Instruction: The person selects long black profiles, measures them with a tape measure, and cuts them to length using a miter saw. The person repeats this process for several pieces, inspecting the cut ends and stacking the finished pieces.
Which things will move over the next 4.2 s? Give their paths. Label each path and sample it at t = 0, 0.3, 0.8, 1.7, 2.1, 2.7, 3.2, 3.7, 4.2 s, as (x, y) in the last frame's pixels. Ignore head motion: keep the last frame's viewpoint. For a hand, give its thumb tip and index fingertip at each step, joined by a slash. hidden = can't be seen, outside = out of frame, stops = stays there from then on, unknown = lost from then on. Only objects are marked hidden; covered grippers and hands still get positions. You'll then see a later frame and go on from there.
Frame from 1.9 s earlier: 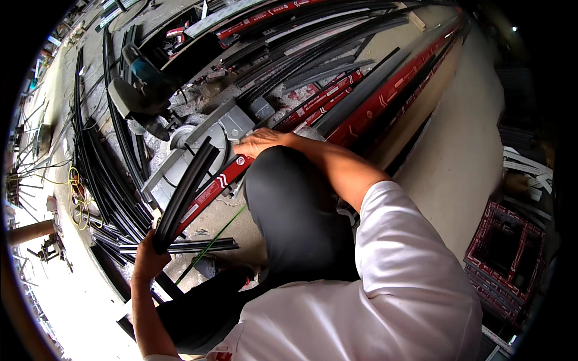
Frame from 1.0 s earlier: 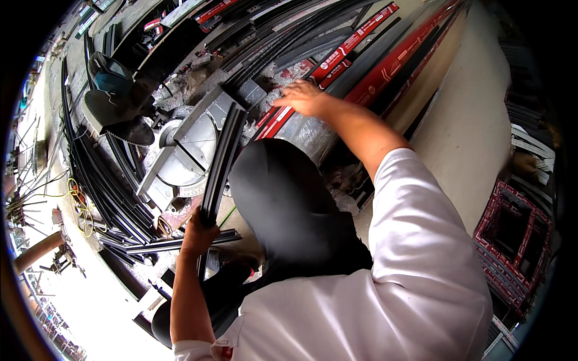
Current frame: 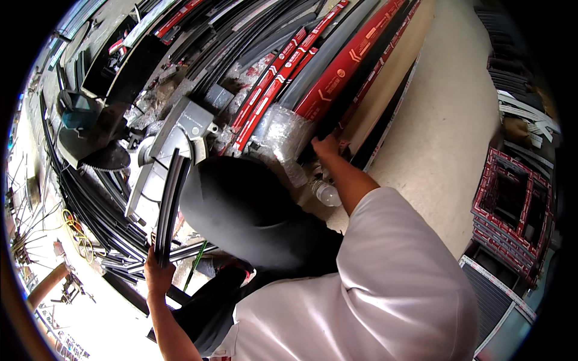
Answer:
black grooved profile: (168, 212) (168, 216) (168, 215) (123, 193) (120, 185) (138, 180) (133, 218) (118, 265) (122, 250)
long red-wrapped black profile: (363, 77) (361, 72) (361, 74) (286, 43) (223, 96) (222, 101) (233, 118) (147, 199) (177, 194)
left hand: (166, 263)/(158, 249) (168, 267)/(159, 254) (169, 267)/(161, 256) (144, 261)/(122, 238) (130, 245)/(104, 210) (155, 185)/(141, 172) (135, 235)/(121, 222) (130, 244)/(127, 242) (135, 238)/(131, 236)
right hand: (314, 137)/(324, 138) (308, 133)/(320, 134) (302, 132)/(316, 133) (226, 67)/(219, 70) (165, 144)/(167, 146) (160, 187)/(154, 177) (214, 126)/(216, 144) (152, 231)/(130, 200) (174, 216)/(155, 197)

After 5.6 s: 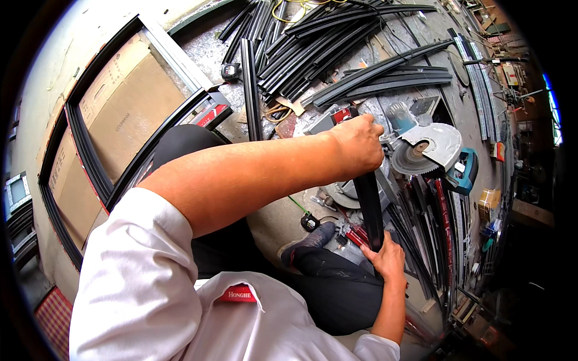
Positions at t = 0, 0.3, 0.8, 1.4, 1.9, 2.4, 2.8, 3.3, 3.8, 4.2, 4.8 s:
black grooved profile: (361, 167) (362, 174) (361, 177) (360, 179) (355, 178) (352, 177) (345, 171) (341, 173) (324, 141) (303, 116) (309, 108)
long red-wrapped black profile: (377, 244) (376, 243) (376, 245) (375, 245) (372, 244) (371, 245) (401, 259) (402, 254) (381, 216) (361, 189) (356, 170)
left hand: (356, 161)/(358, 156) (357, 160)/(361, 152) (357, 160)/(361, 152) (356, 160)/(359, 153) (350, 159)/(352, 153) (351, 158)/(351, 153) (325, 143)/(338, 138) (317, 151)/(330, 144) (296, 114)/(304, 108) (277, 97)/(288, 89) (298, 109)/(308, 101)
right hand: (363, 248)/(382, 232) (364, 247)/(383, 234) (362, 248)/(382, 235) (362, 248)/(381, 234) (364, 244)/(375, 235) (363, 244)/(374, 235) (367, 232)/(382, 220) (346, 182)/(353, 173) (355, 181)/(363, 172) (336, 153)/(337, 148) (330, 133)/(333, 130)

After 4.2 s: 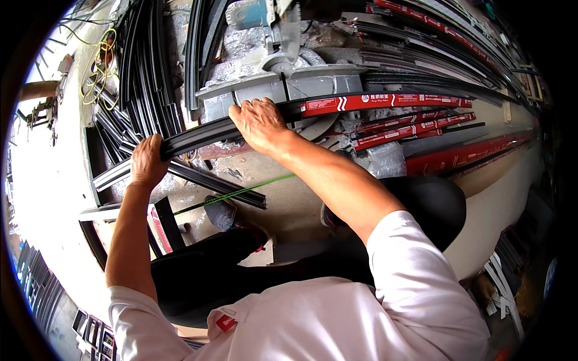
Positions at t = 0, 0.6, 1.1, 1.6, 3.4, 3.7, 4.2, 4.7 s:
black grooved profile: (188, 141) (194, 120) (200, 118) (200, 110) stops
long red-wrapped black profile: (312, 106) (291, 94) (295, 94) (293, 90) (298, 89) (293, 90) stops
miter saw with teal handle: (282, 50) (282, 50) (282, 50) (282, 50) (290, 56) (305, 80) (310, 87) (309, 87)
left hand: (166, 155)/(159, 144) (193, 128)/(188, 117) (199, 124)/(194, 114) (196, 118)/(194, 107) (199, 116)/(198, 103) stops
right hand: (245, 119)/(243, 114) (231, 106)/(230, 101) (233, 124)/(237, 115) (257, 98)/(254, 113) outside (368, 53)/(373, 31) (369, 86)/(382, 60) (368, 87)/(382, 61)

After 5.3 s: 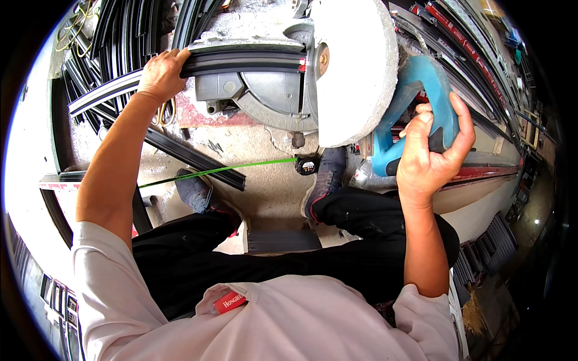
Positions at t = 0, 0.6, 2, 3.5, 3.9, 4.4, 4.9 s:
long red-wrapped black profile: (303, 64) (304, 65) (302, 65) (465, 118) (470, 123) (472, 132) (479, 138)
miter saw with teal handle: (341, 77) (346, 76) (342, 77) (378, 75) (377, 77) (377, 84) (375, 86)
right hand: (421, 112)/(449, 95) (434, 100)/(457, 80) (421, 111)/(448, 93) (409, 113)/(442, 97) (402, 114)/(435, 97) (400, 115)/(437, 103) (394, 118)/(429, 106)

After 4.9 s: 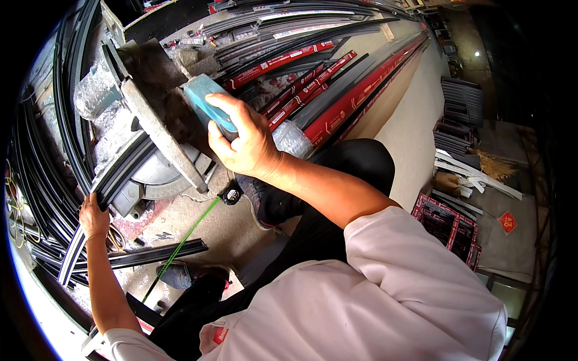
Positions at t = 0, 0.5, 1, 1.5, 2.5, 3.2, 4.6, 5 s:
black grooved profile: (101, 194) (101, 194) (100, 212) (95, 264) (146, 281) (144, 275) (140, 276) (135, 273)
long red-wrapped black profile: (266, 67) (276, 74) (276, 74) (276, 74) (271, 70) (302, 79) (299, 82) (305, 87)
short black profile with red film: hidden hidden (104, 214) (100, 267) (152, 284) (149, 279) (146, 279) (141, 275)
miter saw with teal handle: (167, 131) (168, 134) (148, 142) (143, 113) (139, 100) stops
left hand: (100, 207)/(95, 196) (101, 206)/(96, 196) (105, 221)/(96, 205) (99, 273)/(91, 258) (145, 309)/(133, 294) (139, 300)/(131, 284) (142, 299)/(128, 279) (139, 296)/(125, 274)
right hand: (212, 125)/(213, 96) (216, 130)/(218, 103) (196, 73)/(195, 44) outside (219, 108)/(207, 98) (260, 113)/(248, 104) (257, 131)/(248, 128) (269, 134)/(266, 122)

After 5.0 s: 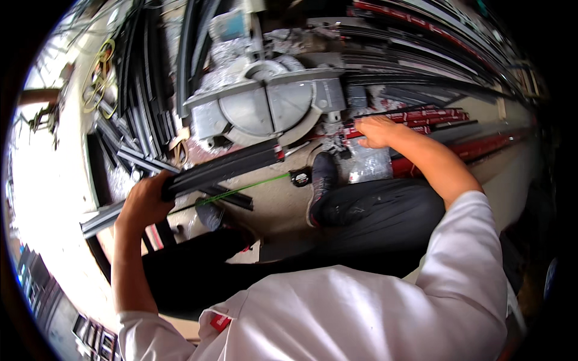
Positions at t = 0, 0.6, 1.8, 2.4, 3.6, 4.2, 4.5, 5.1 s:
black grooved profile: (179, 183) (168, 200) (172, 189) (170, 189) (119, 166) (122, 169) (124, 173) (132, 181)
short black profile with red film: (182, 189) (173, 205) (177, 196) (174, 196) (126, 152) (116, 149) outside (433, 77)
left hand: (168, 202)/(170, 180) (172, 202)/(173, 181) (165, 202)/(158, 174) (165, 202)/(158, 175) (120, 176)/(94, 166) (92, 157)/(109, 154) (84, 163)/(100, 160) (85, 165)/(93, 154)
right hand: (359, 143)/(362, 131) (251, 203)/(226, 176) (206, 202)/(198, 187) (205, 202)/(197, 187) (215, 190)/(227, 168) (214, 197)/(227, 177) (261, 111)/(271, 90) (402, 72)/(391, 73)

